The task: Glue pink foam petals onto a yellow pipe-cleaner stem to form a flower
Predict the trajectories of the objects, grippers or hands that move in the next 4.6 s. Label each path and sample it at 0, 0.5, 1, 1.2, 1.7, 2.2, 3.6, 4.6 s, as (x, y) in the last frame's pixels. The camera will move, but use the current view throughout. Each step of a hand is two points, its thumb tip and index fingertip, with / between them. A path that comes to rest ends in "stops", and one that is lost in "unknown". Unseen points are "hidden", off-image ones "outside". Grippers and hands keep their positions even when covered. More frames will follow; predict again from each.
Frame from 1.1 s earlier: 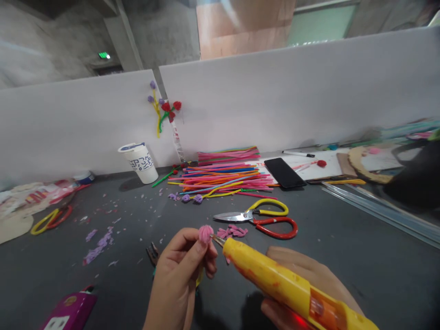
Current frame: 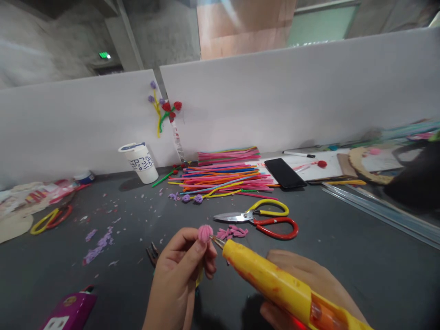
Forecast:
yellow hot glue gun: hidden (290, 292) (285, 287) (283, 285) (215, 303) (250, 308) stops
pink flower on yellow pipe-cleaner stem: (205, 235) (205, 235) (205, 233) (196, 229) (198, 224) (208, 228) (223, 246) (238, 263)
small pink petal: hidden hidden hidden hidden hidden (248, 250) (248, 264) (248, 269)
left hand: (210, 236)/(210, 239) (210, 237)/(210, 240) (210, 237)/(210, 241) (198, 229)/(197, 231) (202, 227)/(203, 230) (210, 233)/(212, 239) (231, 252)/(239, 267) (250, 270)/(249, 297)

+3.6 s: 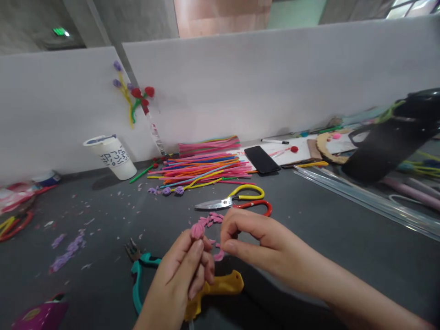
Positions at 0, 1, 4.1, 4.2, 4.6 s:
pink flower on yellow pipe-cleaner stem: (197, 233) (212, 247) (211, 267) (209, 269) (209, 265)
left hand: (204, 237)/(213, 250) (222, 251)/(223, 275) (211, 278)/(217, 273) (204, 276)/(217, 259) (204, 272)/(219, 253)
right hand: (225, 241)/(231, 253) (221, 243)/(224, 253) (239, 259)/(235, 270) (236, 249)/(233, 260) (226, 256)/(223, 261)

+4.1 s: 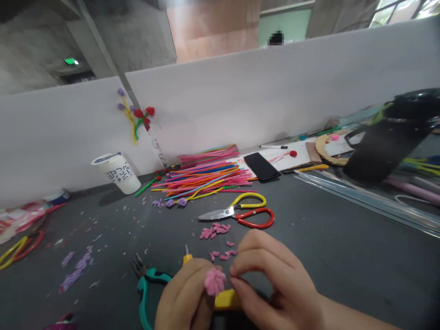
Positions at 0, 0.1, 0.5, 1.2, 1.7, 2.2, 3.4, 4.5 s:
pink flower on yellow pipe-cleaner stem: (214, 281) (212, 283) (211, 279) (214, 277) (214, 274) (216, 274) (215, 270) (216, 269)
left hand: (214, 293)/(220, 287) (207, 290)/(219, 273) (207, 286)/(220, 266) (208, 283)/(223, 269) (206, 280)/(224, 271) (207, 280)/(222, 276) (208, 276)/(220, 278) (210, 277)/(224, 283)
right hand: (238, 272)/(234, 283) (236, 262)/(232, 273) (226, 269)/(223, 274) (224, 264)/(224, 278) (223, 265)/(223, 275) (223, 266)/(225, 278) (222, 265)/(225, 274) (224, 257)/(228, 272)

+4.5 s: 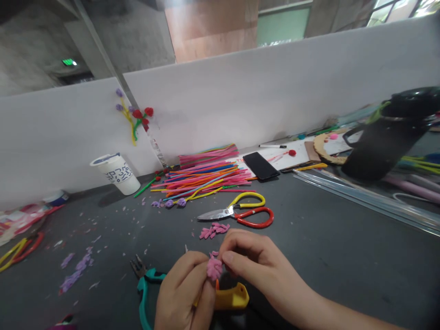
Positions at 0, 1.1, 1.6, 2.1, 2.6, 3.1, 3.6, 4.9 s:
right hand: (222, 256)/(226, 271) (212, 265)/(225, 273) (214, 272)/(226, 279) (216, 280)/(226, 279) (230, 272)/(227, 284) (218, 273)/(213, 272) (221, 266)/(220, 270) (234, 263)/(230, 279)

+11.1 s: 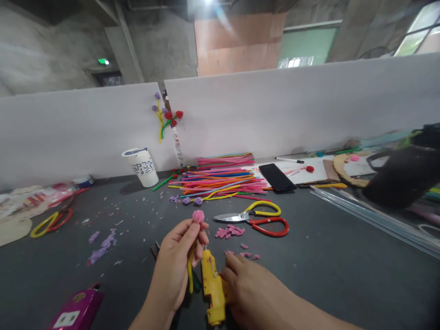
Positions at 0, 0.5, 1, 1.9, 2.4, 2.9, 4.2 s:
yellow hot glue gun: (214, 290) (273, 242) (277, 269) hidden hidden (291, 276) (290, 256)
pink flower on yellow pipe-cleaner stem: (198, 218) (201, 223) (203, 229) (236, 257) (238, 259) (240, 261) (223, 243)
left hand: (202, 220)/(207, 229) (202, 227)/(205, 228) (202, 235)/(206, 242) (230, 262)/(242, 265) unknown
right hand: (230, 299)/(224, 297) (251, 251)/(245, 246) (257, 268)/(255, 281) unknown

